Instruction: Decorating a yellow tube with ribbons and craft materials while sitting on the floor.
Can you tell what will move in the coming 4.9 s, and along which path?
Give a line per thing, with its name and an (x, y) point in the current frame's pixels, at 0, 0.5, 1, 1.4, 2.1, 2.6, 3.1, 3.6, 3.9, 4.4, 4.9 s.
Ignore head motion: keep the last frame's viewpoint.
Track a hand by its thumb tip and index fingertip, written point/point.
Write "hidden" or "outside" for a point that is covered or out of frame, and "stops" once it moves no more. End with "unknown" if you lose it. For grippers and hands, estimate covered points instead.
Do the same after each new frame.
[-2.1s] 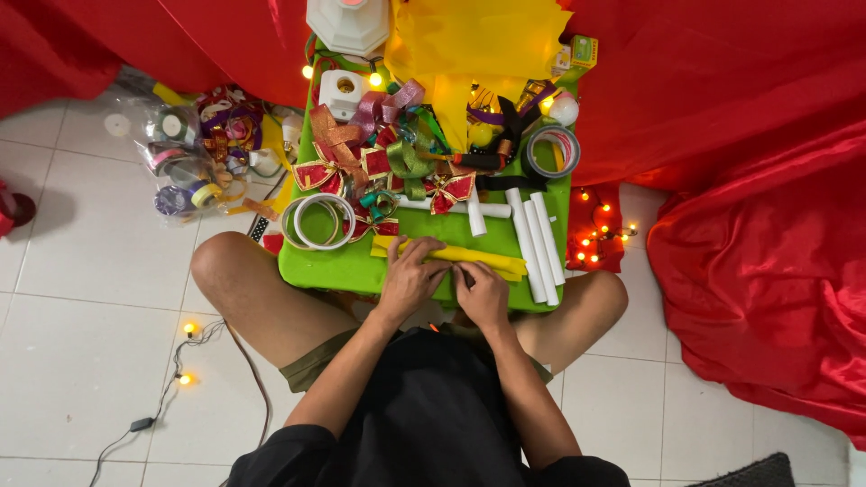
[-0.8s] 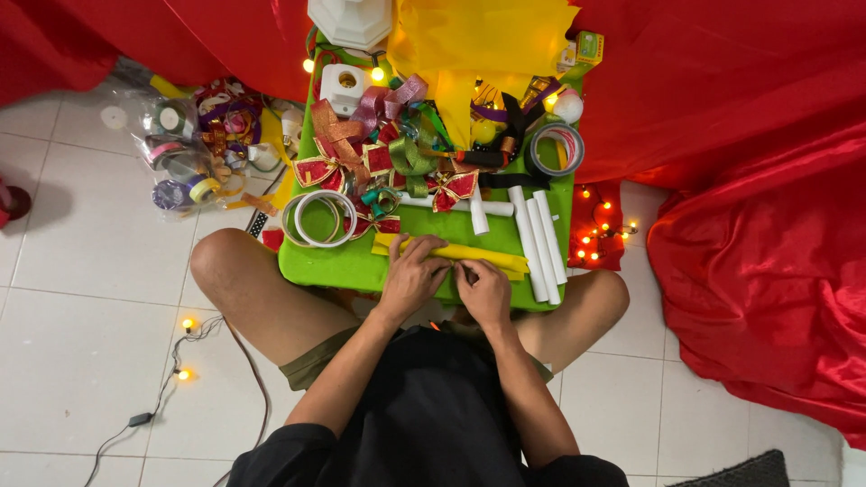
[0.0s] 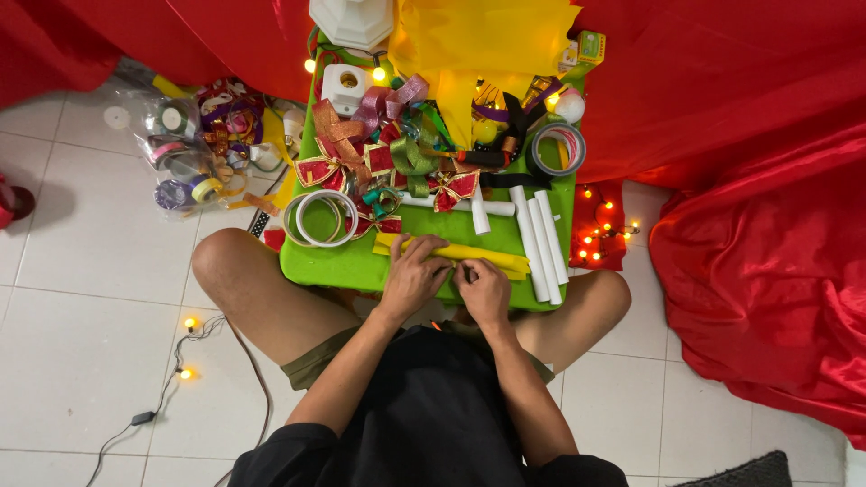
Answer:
yellow wrapped tube: (452, 253) (453, 253) (454, 256) (452, 256) (452, 260) (432, 272) (422, 267) (421, 266) (422, 266) (424, 274) (428, 270)
small white tape backing scrap: hidden (476, 266) (568, 222) (567, 223) (567, 223) (567, 223) hidden hidden hidden hidden hidden
left hand: (448, 264)/(446, 267) (447, 266)/(445, 267) (446, 267)/(446, 268) (449, 267)/(447, 267) (430, 273)/(440, 271) (409, 292)/(409, 246) (423, 262)/(435, 251) (424, 260)/(426, 263) (423, 261)/(424, 267) (424, 264)/(422, 269) (411, 263)/(432, 257)
right hand: (463, 266)/(461, 267) (484, 268)/(483, 265) (572, 224)/(573, 221) (541, 240)/(546, 238) (477, 266)/(470, 253) (476, 297)/(476, 276) (465, 293)/(465, 270) (456, 292)/(452, 271) (453, 297)/(453, 272) (452, 298)/(455, 273) (453, 291)/(459, 264)

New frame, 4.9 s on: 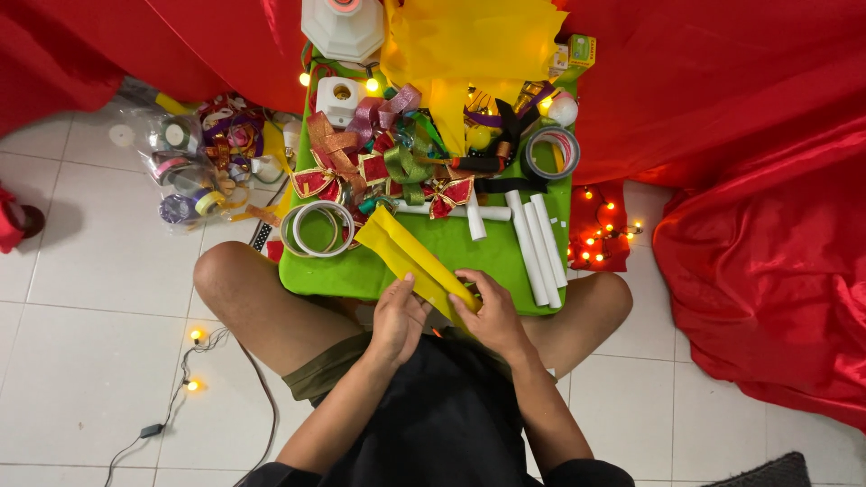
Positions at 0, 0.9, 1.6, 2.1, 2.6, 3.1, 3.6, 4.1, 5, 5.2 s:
yellow wrapped tube: (425, 276) (426, 275) (423, 272) (415, 274) (410, 274) (410, 276) (434, 272) (424, 266) (407, 266) (421, 272)
left hand: (407, 270)/(428, 264) (406, 275)/(425, 262) (405, 273)/(418, 252) (404, 277)/(412, 251) (402, 276)/(405, 251) (402, 275)/(402, 250) (437, 280)/(435, 241) (437, 272)/(424, 241) (413, 272)/(404, 255) (432, 279)/(420, 262)
right hand: (451, 297)/(455, 270) (453, 291)/(456, 272) (454, 293)/(444, 279) (444, 298)/(441, 281) (442, 301)/(434, 287) (437, 302)/(430, 288) (453, 292)/(450, 282) (443, 308)/(448, 284) (516, 282)/(463, 270) (496, 292)/(469, 274)

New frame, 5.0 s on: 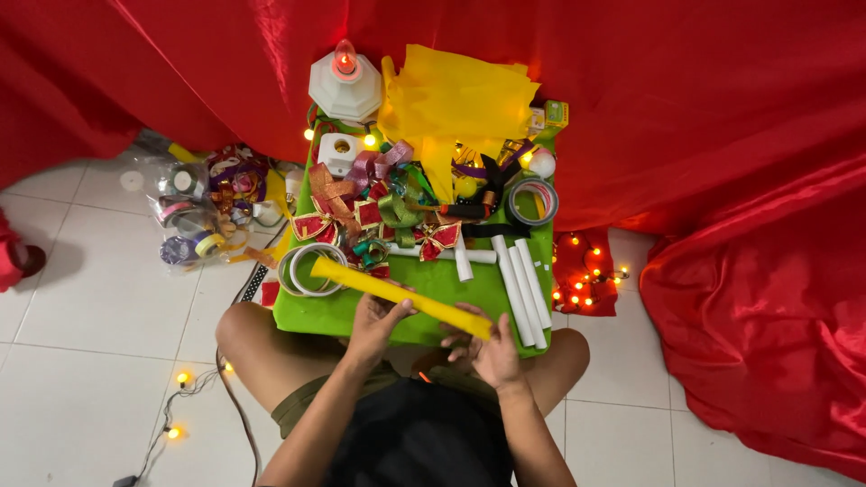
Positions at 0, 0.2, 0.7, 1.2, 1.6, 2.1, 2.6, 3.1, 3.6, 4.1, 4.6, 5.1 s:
yellow wrapped tube: (403, 298) (416, 304) (434, 306) (445, 297) (449, 298) (449, 292) (451, 295) (458, 296) (457, 300) (458, 301) (460, 299) (463, 305)
left hand: (409, 304)/(401, 288) (427, 310)/(416, 294) (412, 306)/(406, 294) (393, 291)/(388, 279) (387, 291)/(371, 276) (392, 292)/(386, 275) (393, 286)/(388, 278) (394, 278)/(397, 282) (395, 278)/(398, 286) (394, 280)/(396, 287) (395, 285)/(391, 274) (403, 294)/(395, 293)
right hand: (507, 314)/(456, 303) (488, 324)/(463, 307) (491, 301)/(469, 298) (495, 296)/(479, 291) (500, 298)/(484, 292) (494, 298)/(481, 289) (493, 302)/(479, 292) (494, 300)/(480, 293) (491, 305)/(479, 299) (495, 306)/(483, 300) (497, 306)/(483, 299) (502, 310)/(488, 303)

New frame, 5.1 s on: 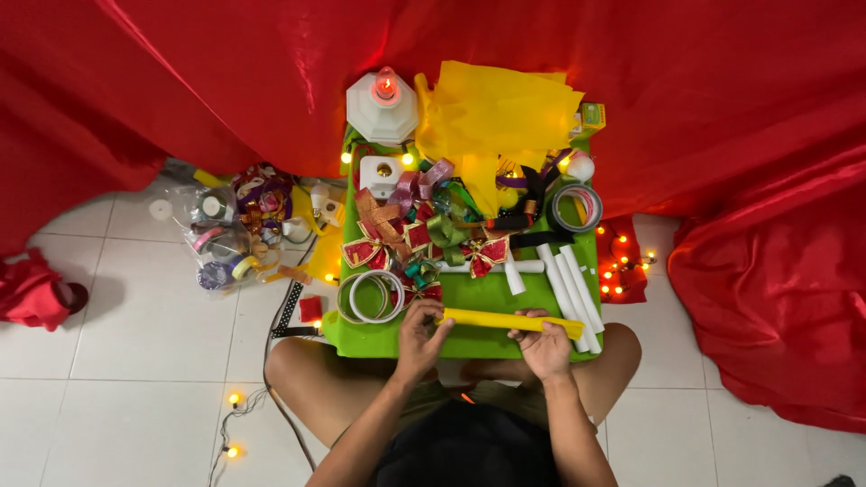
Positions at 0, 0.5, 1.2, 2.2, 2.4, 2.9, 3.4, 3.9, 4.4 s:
right hand: (548, 322)/(532, 316) (548, 322)/(532, 317) (544, 320)/(529, 312) (536, 314)/(523, 311) (535, 313)/(522, 311) (535, 315)/(522, 312) (534, 317)/(520, 313) (534, 318)/(528, 310) (534, 309)/(524, 302)

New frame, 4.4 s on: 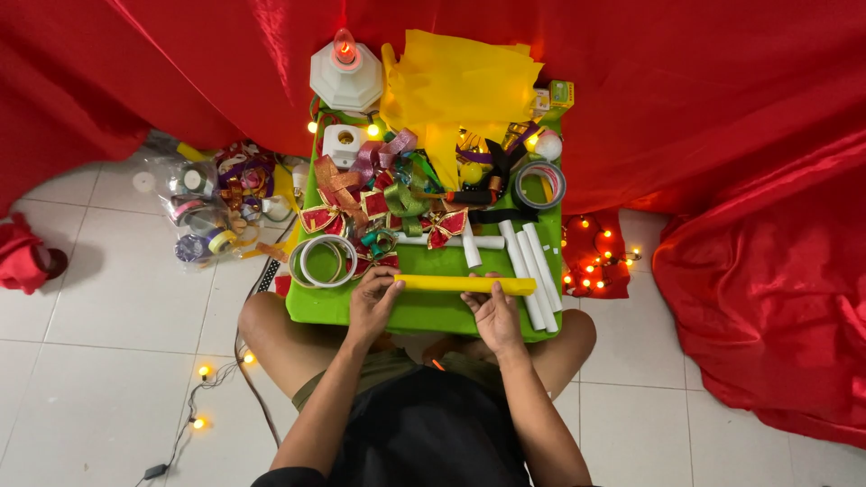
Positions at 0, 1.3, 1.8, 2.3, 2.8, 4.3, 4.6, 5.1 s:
yellow wrapped tube: (464, 284) (464, 286) (466, 285) (471, 286) (502, 309) (437, 296) stops
left hand: (406, 283)/(404, 284) (406, 282)/(401, 284) (408, 285)/(407, 288) (411, 294)/(396, 286) (433, 321)/(418, 314) (409, 285)/(405, 272) (410, 285)/(406, 261) (412, 287)/(403, 260)
right hand: (499, 284)/(490, 277) (497, 293)/(496, 277) (498, 288)/(495, 276) (503, 287)/(499, 275) (475, 313)/(472, 286) (451, 320)/(447, 293) stops

